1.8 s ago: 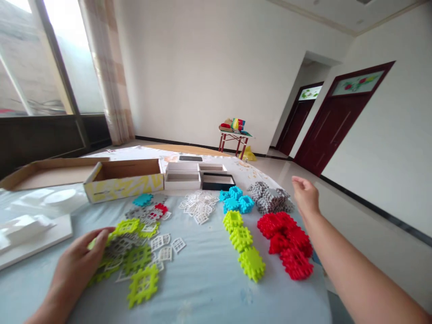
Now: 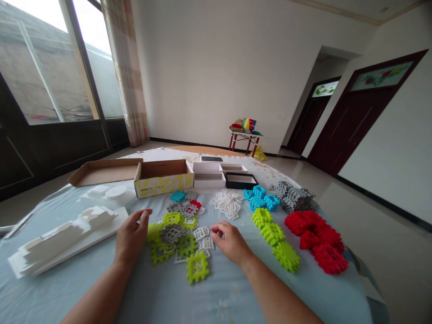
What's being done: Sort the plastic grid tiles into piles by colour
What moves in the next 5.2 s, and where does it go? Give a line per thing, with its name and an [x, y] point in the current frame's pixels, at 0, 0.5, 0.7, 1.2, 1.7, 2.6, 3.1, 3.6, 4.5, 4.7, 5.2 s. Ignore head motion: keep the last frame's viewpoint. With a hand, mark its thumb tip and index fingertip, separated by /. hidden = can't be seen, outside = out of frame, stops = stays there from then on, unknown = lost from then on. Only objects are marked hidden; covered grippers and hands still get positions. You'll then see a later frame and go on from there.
white window insert: [208, 243] [215, 245] [214, 242] [229, 211] hidden hidden hidden hidden hidden hidden hidden
white window insert: [205, 231] [205, 231] [205, 231] [205, 231] [205, 231] [235, 207] hidden hidden hidden hidden hidden
white lattice insert: hidden hidden hidden [207, 244] [207, 244] [207, 244] [208, 253] [207, 248] [216, 228] [234, 201] hidden
left hand: [149, 213]/[152, 211] [146, 211]/[151, 213] [145, 211]/[150, 213] [146, 211]/[151, 212] [149, 212]/[153, 213] [157, 214]/[159, 214] [159, 214]/[161, 215] [158, 215]/[160, 215] [156, 214]/[159, 214] [156, 214]/[159, 214] [150, 212]/[154, 212]
right hand: [213, 234]/[210, 231] [211, 249]/[212, 243] [216, 240]/[217, 240] [228, 205]/[229, 202] [205, 234]/[201, 229] [231, 209]/[235, 196] [207, 259]/[200, 249] [206, 259]/[203, 255] [220, 227]/[219, 226] [232, 201]/[231, 197] [211, 239]/[209, 233]

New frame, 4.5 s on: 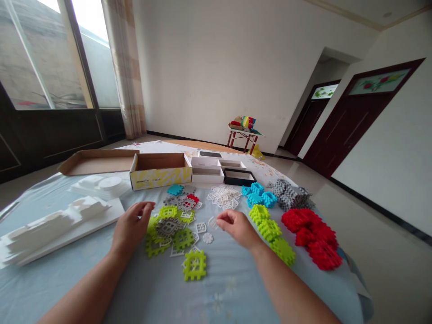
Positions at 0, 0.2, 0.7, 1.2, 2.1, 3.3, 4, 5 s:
lime green open grid tile: [195, 265] [195, 265] [195, 265] [195, 265] [195, 265] [195, 265] [195, 265] [192, 279]
white arched window insert: [201, 228] [201, 228] [201, 228] [201, 228] [201, 228] [200, 230] [225, 210] hidden
white lattice insert: [213, 222] [231, 197] hidden hidden hidden hidden hidden hidden
white round insert: [208, 238] [208, 238] [206, 238] [209, 239] [227, 193] hidden hidden hidden
white frame insert: [194, 249] [194, 249] [194, 249] [194, 249] [194, 249] [194, 249] [194, 249] [192, 257]
left hand: [152, 206]/[155, 207] [152, 206]/[154, 206] [145, 204]/[149, 204] [140, 203]/[145, 203] [141, 203]/[145, 204] stops
right hand: [217, 221]/[217, 221] [230, 196]/[229, 192] [207, 233]/[205, 227] [209, 242]/[208, 237] [229, 196]/[227, 192] [204, 231]/[202, 228] [223, 207]/[222, 207] [191, 287]/[192, 266]

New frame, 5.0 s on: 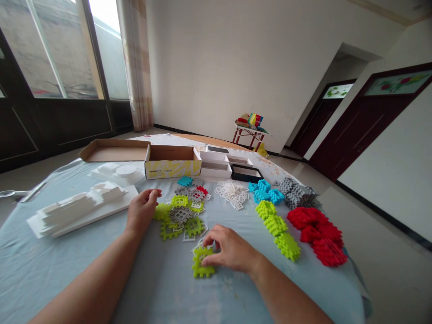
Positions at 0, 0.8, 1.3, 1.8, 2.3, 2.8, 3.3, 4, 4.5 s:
lime green open grid tile: [203, 262] [204, 272] [204, 272] [204, 272] [204, 272] [204, 272] [204, 272] [200, 260] [271, 207]
white frame insert: [203, 243] [210, 241] [240, 191] hidden hidden hidden hidden hidden hidden
white four-pane insert: [197, 251] [197, 251] [197, 251] [197, 251] [200, 250] [236, 194] hidden hidden hidden
left hand: [158, 192]/[162, 193] [158, 192]/[162, 193] [159, 191]/[162, 193] [159, 192]/[162, 193] [158, 192]/[162, 193] [159, 191]/[162, 193] [183, 202]/[184, 201] [195, 271]/[203, 244] [273, 218]/[269, 202]
right hand: [203, 268]/[203, 250] [209, 239]/[212, 236] [238, 192]/[238, 188] [204, 243]/[201, 238] [205, 250]/[205, 246] [236, 192]/[237, 190] [218, 246]/[215, 239] [236, 257]/[230, 249] [239, 253]/[235, 249]

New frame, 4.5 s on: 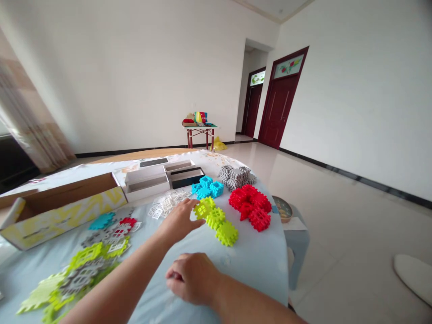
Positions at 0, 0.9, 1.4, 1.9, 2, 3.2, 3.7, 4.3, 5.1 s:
grey lattice tile: [82, 276] [81, 281] [81, 284] [86, 270] [97, 268] [196, 202] [233, 171] hidden hidden
left hand: [203, 221]/[200, 205] [119, 232]/[119, 228] [82, 293]/[78, 276] [76, 271]/[87, 271] [90, 265]/[99, 271] unknown
right hand: [170, 283]/[168, 280] [170, 282]/[166, 285] [170, 278]/[165, 284] [168, 278]/[164, 283] [168, 278]/[164, 281] [192, 211]/[195, 194] [234, 169]/[240, 162] [170, 221]/[167, 215] [93, 287]/[87, 275]

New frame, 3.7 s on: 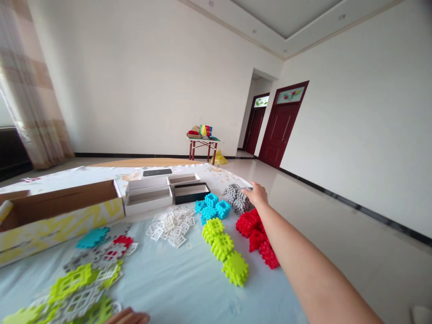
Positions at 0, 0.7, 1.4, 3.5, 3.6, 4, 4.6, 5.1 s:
grey grid tile: [81, 301] [79, 306] [78, 313] hidden hidden hidden hidden hidden
blue solid tile: [92, 238] [92, 238] [92, 238] [92, 238] [92, 238] [92, 238] [92, 238] [82, 256]
grey open tile: hidden hidden [78, 267] [78, 267] [78, 267] [78, 267] [76, 275] [74, 282]
lime green grid tile: [71, 282] [71, 282] [71, 282] [71, 282] [71, 282] [71, 282] [71, 282] [75, 309]
lime green tile with white window: hidden hidden hidden [104, 285] [104, 285] [104, 285] [111, 288] [116, 290]
right hand: [245, 189]/[250, 183] [177, 246]/[173, 239] outside/[68, 315] [217, 201]/[217, 192] [202, 210]/[201, 201] [119, 305]/[112, 295] [83, 269]/[84, 258] [65, 293]/[82, 260]

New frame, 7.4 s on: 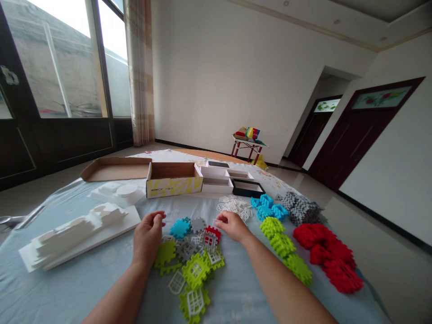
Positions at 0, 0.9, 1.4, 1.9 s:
grey notched tile: [198, 240] [198, 240] [211, 243] [229, 235]
right hand: [217, 223]/[217, 223] [221, 241]/[216, 235] [214, 255]/[212, 243] [238, 228]/[235, 237]

